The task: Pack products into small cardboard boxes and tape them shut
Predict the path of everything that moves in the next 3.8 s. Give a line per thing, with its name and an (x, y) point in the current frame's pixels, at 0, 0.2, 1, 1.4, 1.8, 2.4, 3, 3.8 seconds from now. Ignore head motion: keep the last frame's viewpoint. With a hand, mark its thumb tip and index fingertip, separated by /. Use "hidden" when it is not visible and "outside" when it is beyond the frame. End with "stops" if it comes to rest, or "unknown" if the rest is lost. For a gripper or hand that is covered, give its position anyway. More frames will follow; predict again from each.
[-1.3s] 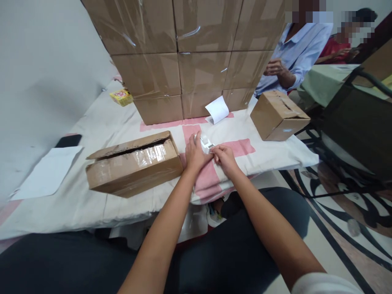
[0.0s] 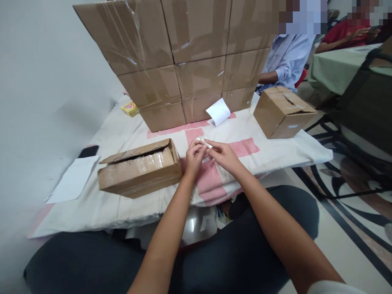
long taped cardboard box: (141, 170) (141, 170) (146, 169) stops
strip of clear tape: (205, 145) (205, 146) (152, 172) (128, 161) (127, 162) (122, 161) (120, 162) (124, 163)
left hand: (206, 145)/(208, 151) (207, 146)/(209, 152) (153, 167)/(154, 162) (123, 168)/(124, 164) (119, 169)/(118, 163) (111, 170)/(110, 166) (101, 169)/(105, 167) (112, 176)/(115, 165)
right hand: (207, 151)/(201, 139) (207, 149)/(211, 130) (156, 157)/(148, 142) (157, 158)/(152, 142) (156, 160)/(152, 143) (157, 159)/(153, 144) stops

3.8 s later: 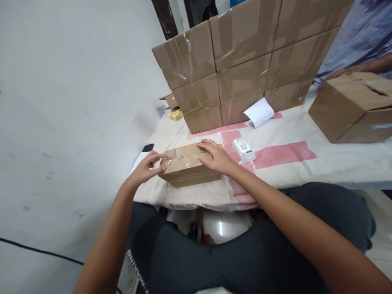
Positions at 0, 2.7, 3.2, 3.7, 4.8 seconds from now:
white sticker label sheet: (259, 112) (259, 112) (261, 125) (249, 146) (220, 178)
right hand: (200, 157)/(196, 146) (289, 129)/(303, 132) (270, 124)/(271, 127) (266, 152)/(274, 138) (239, 197)/(235, 169)

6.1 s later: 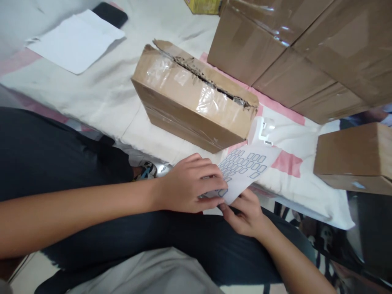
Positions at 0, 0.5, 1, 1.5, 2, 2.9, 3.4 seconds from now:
white sticker label sheet: (240, 171) (239, 171) (304, 136) (292, 138) stops
left hand: (223, 199)/(224, 189) (217, 174)/(216, 174) (209, 161)/(206, 164) (211, 168)/(205, 169) (213, 174)/(205, 171) (213, 179)/(211, 171) (211, 178)/(206, 172)
right hand: (224, 203)/(217, 203) (232, 198)/(228, 204) (314, 160)/(320, 162) (290, 162)/(294, 178) (221, 178)/(216, 181) (216, 183)/(209, 178) (214, 175)/(209, 171)

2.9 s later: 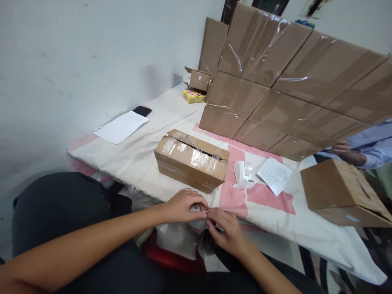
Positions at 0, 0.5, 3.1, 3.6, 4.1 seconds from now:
long taped cardboard box: (192, 162) (192, 162) (186, 161) (193, 158) (200, 156)
right hand: (210, 222)/(203, 216) (209, 213)/(205, 210) (211, 192)/(222, 190) (269, 181)/(282, 175) (230, 200)/(262, 167)

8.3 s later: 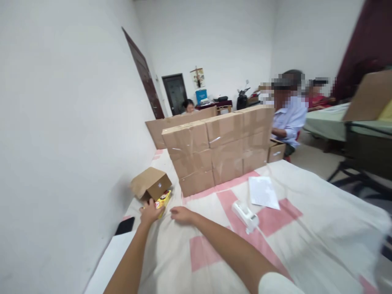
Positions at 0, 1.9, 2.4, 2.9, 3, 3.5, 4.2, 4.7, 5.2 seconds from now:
yellow product box: (160, 203) (176, 262) (232, 237) (234, 222) (241, 227) (239, 225) (239, 225) hidden hidden
small open cardboard box: (151, 185) (214, 231) (218, 239) (214, 228) (216, 231) (212, 233) (209, 228) (214, 222) (203, 219)
left hand: (162, 205)/(154, 203) outside/(190, 248) (222, 236)/(210, 235) (221, 230)/(216, 222) (231, 231)/(220, 224) (235, 246)/(229, 235) (219, 219)/(212, 194) (228, 234)/(220, 214) (262, 231)/(251, 212)
right hand: (169, 218)/(168, 213) (248, 253)/(241, 208) (248, 251)/(240, 212) (244, 250)/(240, 212) (244, 250)/(240, 212) (246, 249)/(238, 216) (246, 244)/(239, 215) (251, 218)/(247, 211) (241, 208)/(245, 211)

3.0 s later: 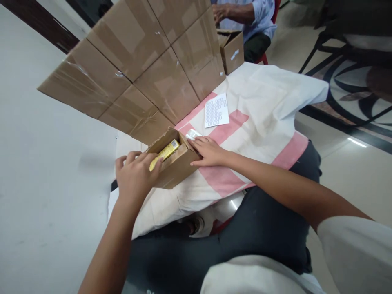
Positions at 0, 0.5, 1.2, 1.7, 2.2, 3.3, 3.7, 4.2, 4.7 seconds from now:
small open cardboard box: (171, 162) (169, 164) (168, 162) (172, 156) (161, 158) stops
white tape dispenser: (193, 135) (193, 135) (193, 135) (196, 140) (199, 140) (198, 140) (197, 141) (198, 135) (196, 135)
left hand: (162, 159)/(160, 157) (169, 168)/(166, 162) (156, 154)/(137, 136) (169, 162)/(158, 150) (208, 147)/(194, 135) (208, 146)/(195, 134) (209, 146)/(193, 133) (211, 145)/(187, 133) (208, 144)/(187, 132)
right hand: (191, 166)/(188, 140) (195, 164)/(187, 144) (194, 161)/(187, 142) (200, 140)/(200, 135) (191, 136)/(196, 136) (196, 133)/(199, 137) (198, 132)/(199, 138) (198, 133)/(200, 135) (199, 139)/(202, 142)

